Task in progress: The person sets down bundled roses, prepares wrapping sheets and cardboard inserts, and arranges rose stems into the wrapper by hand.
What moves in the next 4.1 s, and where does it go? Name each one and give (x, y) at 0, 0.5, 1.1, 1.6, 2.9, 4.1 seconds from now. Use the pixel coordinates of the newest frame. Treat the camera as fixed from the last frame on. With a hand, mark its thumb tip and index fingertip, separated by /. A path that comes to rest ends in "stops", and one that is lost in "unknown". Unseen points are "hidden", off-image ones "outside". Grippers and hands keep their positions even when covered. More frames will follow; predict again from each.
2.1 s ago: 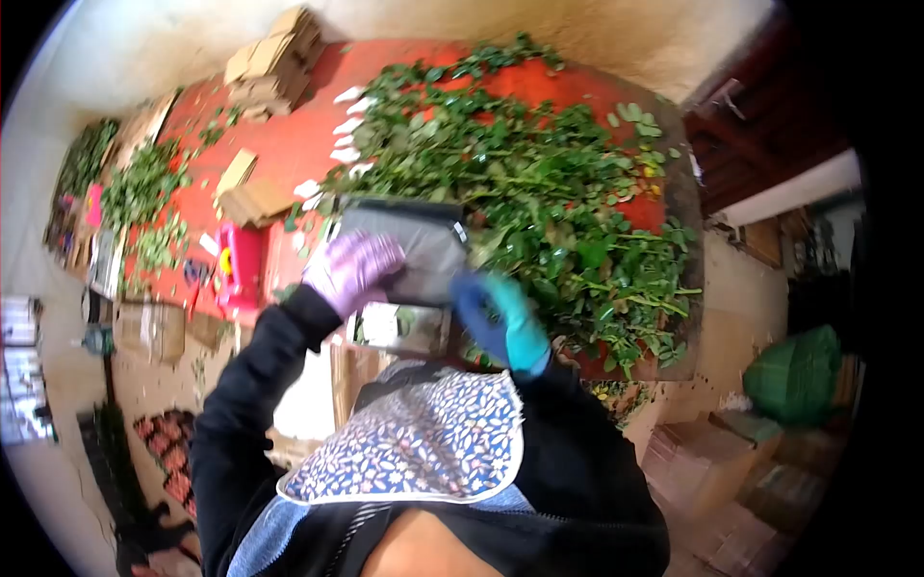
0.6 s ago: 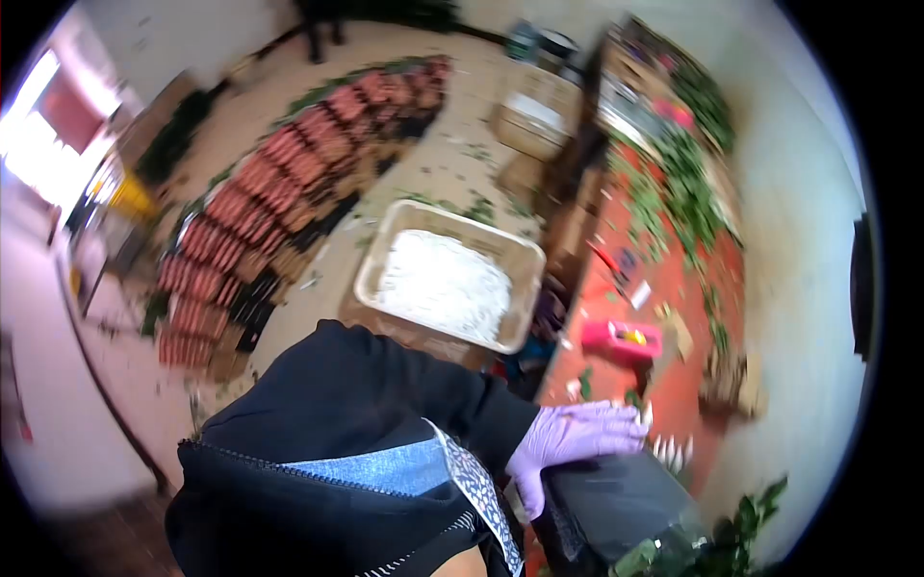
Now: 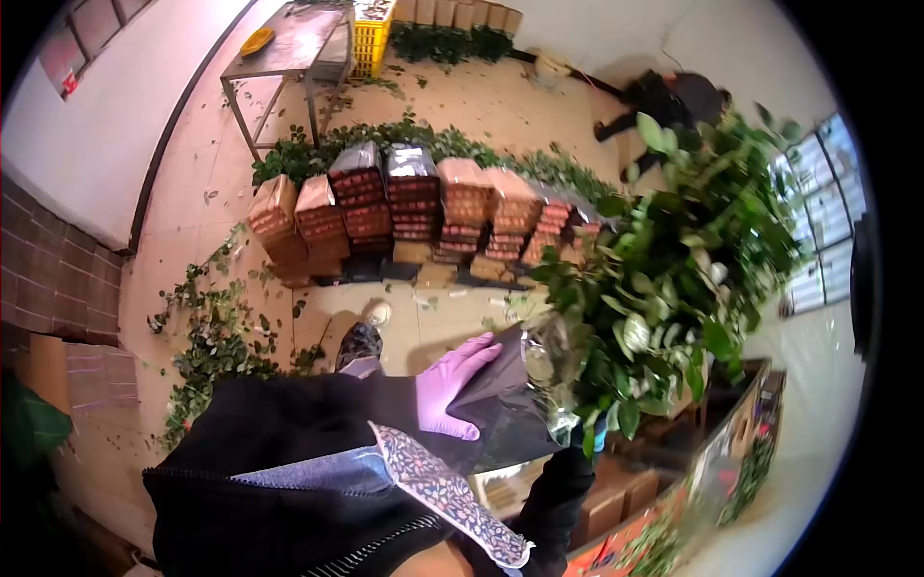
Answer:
rose bundle wrapped in black: (592, 332) (397, 115) (470, 147) (470, 143) hidden hidden
black wrapping sheet: hidden hidden hidden hidden outside (449, 426)
left hand: (474, 441)/(493, 345) (363, 160)/(343, 137) (464, 160)/(439, 167) (444, 156)/(445, 161) (386, 357)/(396, 349) (407, 390)/(414, 391)
right hand: (586, 397)/(569, 384) (418, 131)/(410, 126) (495, 126)/(488, 139) (507, 153)/(507, 149) (451, 563)/outside outside

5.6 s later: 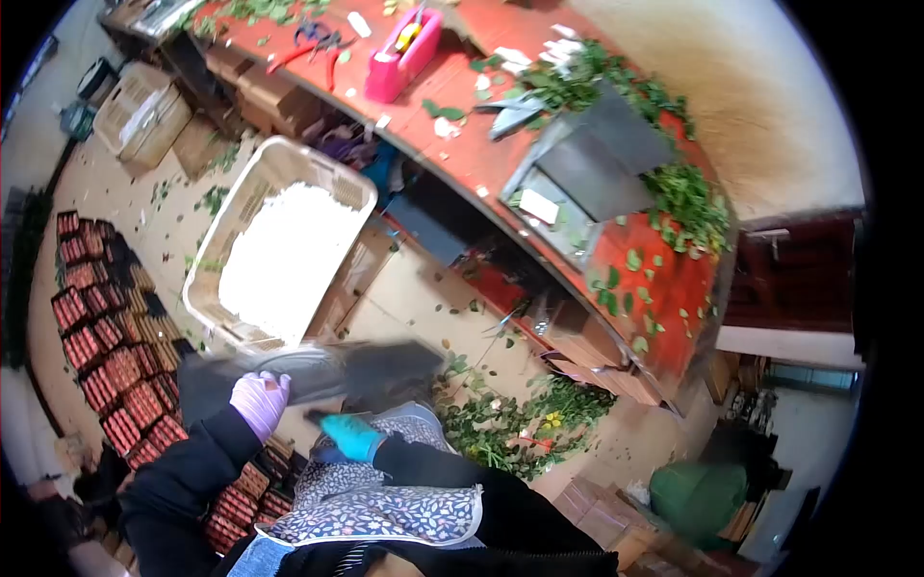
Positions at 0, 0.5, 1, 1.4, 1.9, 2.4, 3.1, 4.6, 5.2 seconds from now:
black wrapping sheet: (494, 267) (577, 202) (656, 137) (634, 124) (590, 157) (594, 157) (599, 199) (621, 152) (605, 181)
brown cardboard insert: hidden (462, 27) (462, 27) (462, 27) (471, 33) (458, 4) (569, 173) (567, 174) (556, 191)
small bunch of white-netted roses: hidden (630, 73) (630, 73) (630, 73) (630, 73) (630, 73) (630, 73) (625, 67) (701, 73)
left hand: (276, 401)/(282, 387) (611, 327)/(622, 298) (583, 99)/(576, 116) (600, 118)/(594, 144) (496, 18)/outside outside (576, 163)/(558, 158) (571, 140)/(571, 145) (557, 166)/(551, 161)
right hand: (328, 451)/(315, 428) (677, 294)/(701, 270) (618, 185)/(609, 167) (606, 175)/(596, 153) (581, 179)/(576, 152) (580, 175)/(578, 149) (589, 203)/(586, 186) (627, 64)/(625, 59) (716, 70)/(708, 52)

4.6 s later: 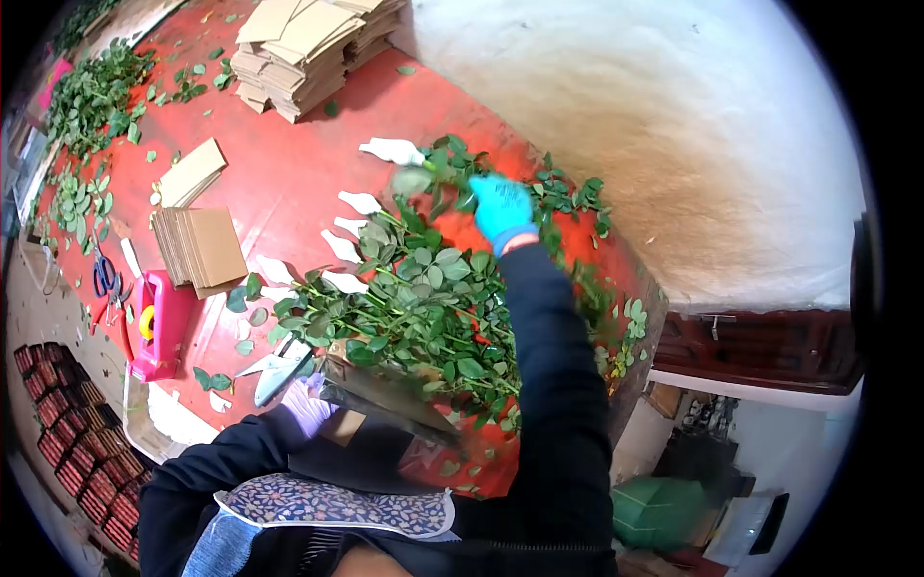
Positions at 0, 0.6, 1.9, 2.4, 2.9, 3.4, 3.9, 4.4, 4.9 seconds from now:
black wrapping sheet: (378, 437) (369, 452) (365, 461) (368, 462) (347, 471) stops
brown cardboard insert: (344, 424) (345, 424) (360, 390) (363, 398) (354, 386) stops
small bunch of white-netted roses: (484, 180) (591, 235) (408, 465) (414, 463) (398, 462) stops
small bunch of white-netted roses: (448, 260) (448, 260) (448, 260) (524, 228) (476, 283) (455, 305) (662, 414) (396, 438) (421, 428)
left hand: (338, 398)/(346, 394) (337, 409)/(337, 395) (324, 434)/(332, 429) (325, 433)/(338, 430) (294, 384)/(307, 369) (363, 298)/(366, 260) (318, 280)/(321, 255) (279, 397)/(296, 387) (306, 398)/(329, 390)
right hand: (472, 198)/(471, 186) (597, 295)/(593, 253) (440, 364)/(451, 341) (508, 248)/(516, 227) (476, 315)/(475, 295) (467, 323)/(453, 314) (636, 438)/(645, 409) (400, 451)/(402, 440) (425, 454)/(418, 440)

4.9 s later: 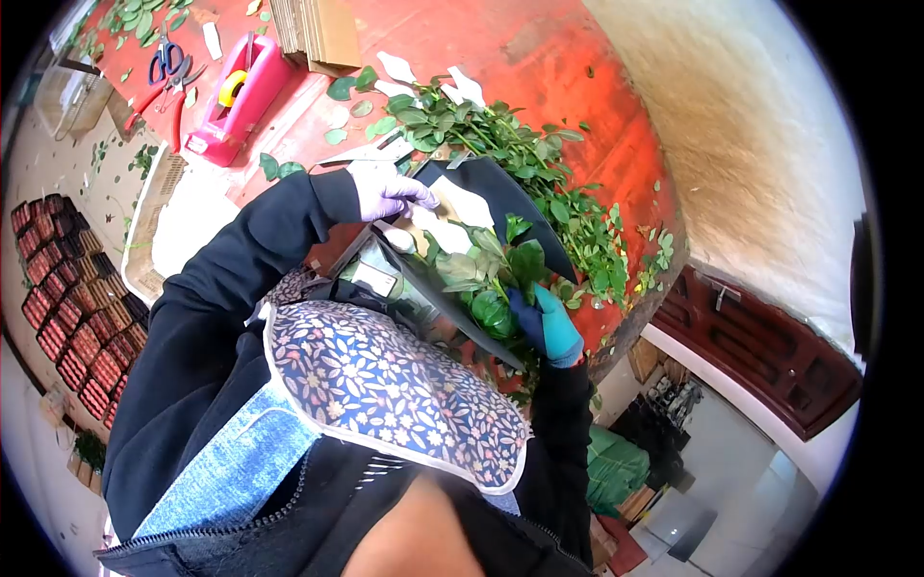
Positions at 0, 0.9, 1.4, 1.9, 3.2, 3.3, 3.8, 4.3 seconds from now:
black wrapping sheet: (469, 260) (469, 260) (474, 288) (573, 278) hidden hidden hidden hidden
small bunch of white-netted roses: (517, 267) (494, 257) (486, 267) hidden hidden hidden hidden hidden
large bundle of netted roses: hidden hidden hidden hidden (543, 354) (543, 354) (533, 328) (534, 321)
left hand: (397, 208)/(428, 203) (419, 229)/(436, 231) (428, 234)/(450, 231) (427, 185)/(451, 183) (613, 378)/(613, 379) (604, 369)/(602, 367) (595, 369)/(596, 370) (592, 372)/(594, 371)
right hand: (513, 298)/(507, 281) (487, 259)/(496, 245) (489, 268)/(492, 259) (539, 306)/(548, 297) (530, 378)/(528, 375) (528, 369)/(528, 367) (532, 317)/(531, 313) (536, 314)/(533, 308)

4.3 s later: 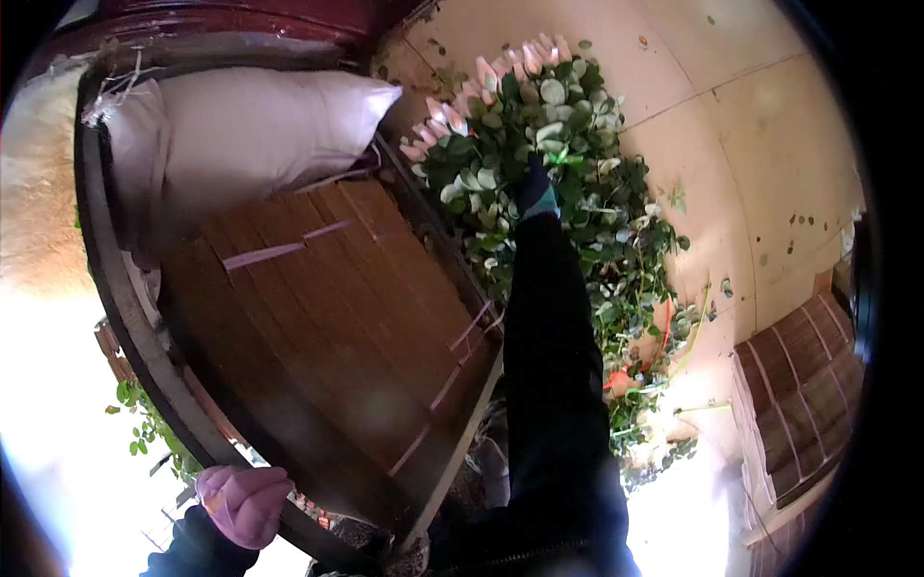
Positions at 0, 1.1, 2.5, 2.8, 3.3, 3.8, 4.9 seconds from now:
large bundle of netted roses: (541, 173) outside hidden hidden (90, 307) (88, 326) (88, 326)
green plastic tie: (560, 159) hidden hidden hidden (52, 346) (71, 364) (71, 364)
left hand: (279, 492)/(282, 487) (270, 558)/(261, 551) (210, 485)/(210, 482) (289, 506)/(292, 505) (361, 556)/(363, 555) (350, 525)/(351, 523) (212, 436)/(212, 436)

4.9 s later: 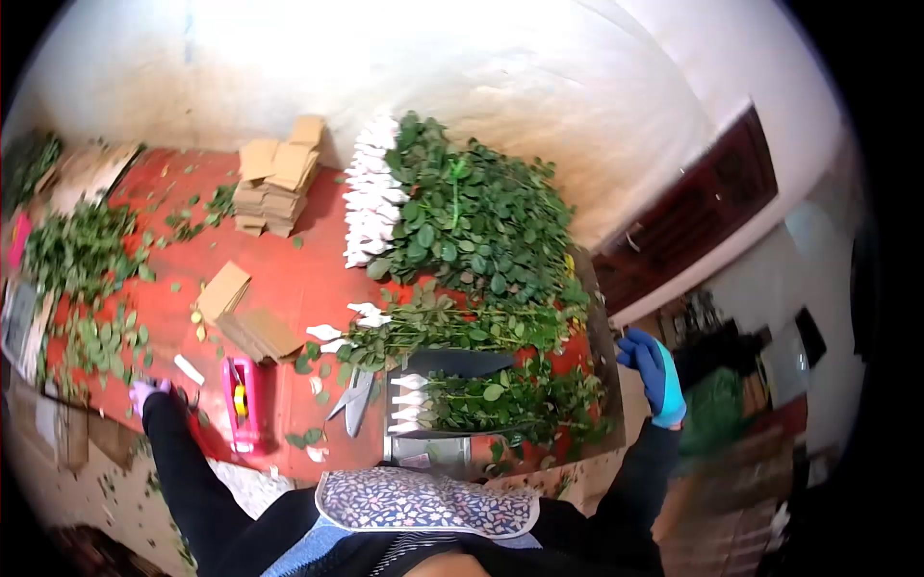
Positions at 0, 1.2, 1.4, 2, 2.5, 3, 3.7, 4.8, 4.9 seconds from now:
dark-handled scissors: (170, 392) (509, 258) (487, 242) (474, 239) (268, 376) (143, 458) (153, 417) (199, 369) (199, 369)
green plastic tie: (458, 180) (458, 180) (458, 180) (458, 180) (463, 164) (567, 191) hidden hidden hidden
left hand: (169, 388)/(146, 385) (460, 340)/(450, 302) (374, 366)/(361, 344) (397, 350)/(374, 319) (233, 358)/(234, 346) (121, 443)/(134, 449) (149, 407)/(143, 413) (325, 351)/(328, 327) (338, 348)/(343, 325)
right hand: (640, 347)/(632, 334) (503, 275)/(497, 269) (482, 259)/(485, 257) (472, 253)/(460, 253) (473, 165)/(467, 175) (629, 246)/(626, 239) (647, 377)/(641, 373) (475, 246)/(473, 234) (473, 250)/(471, 239)

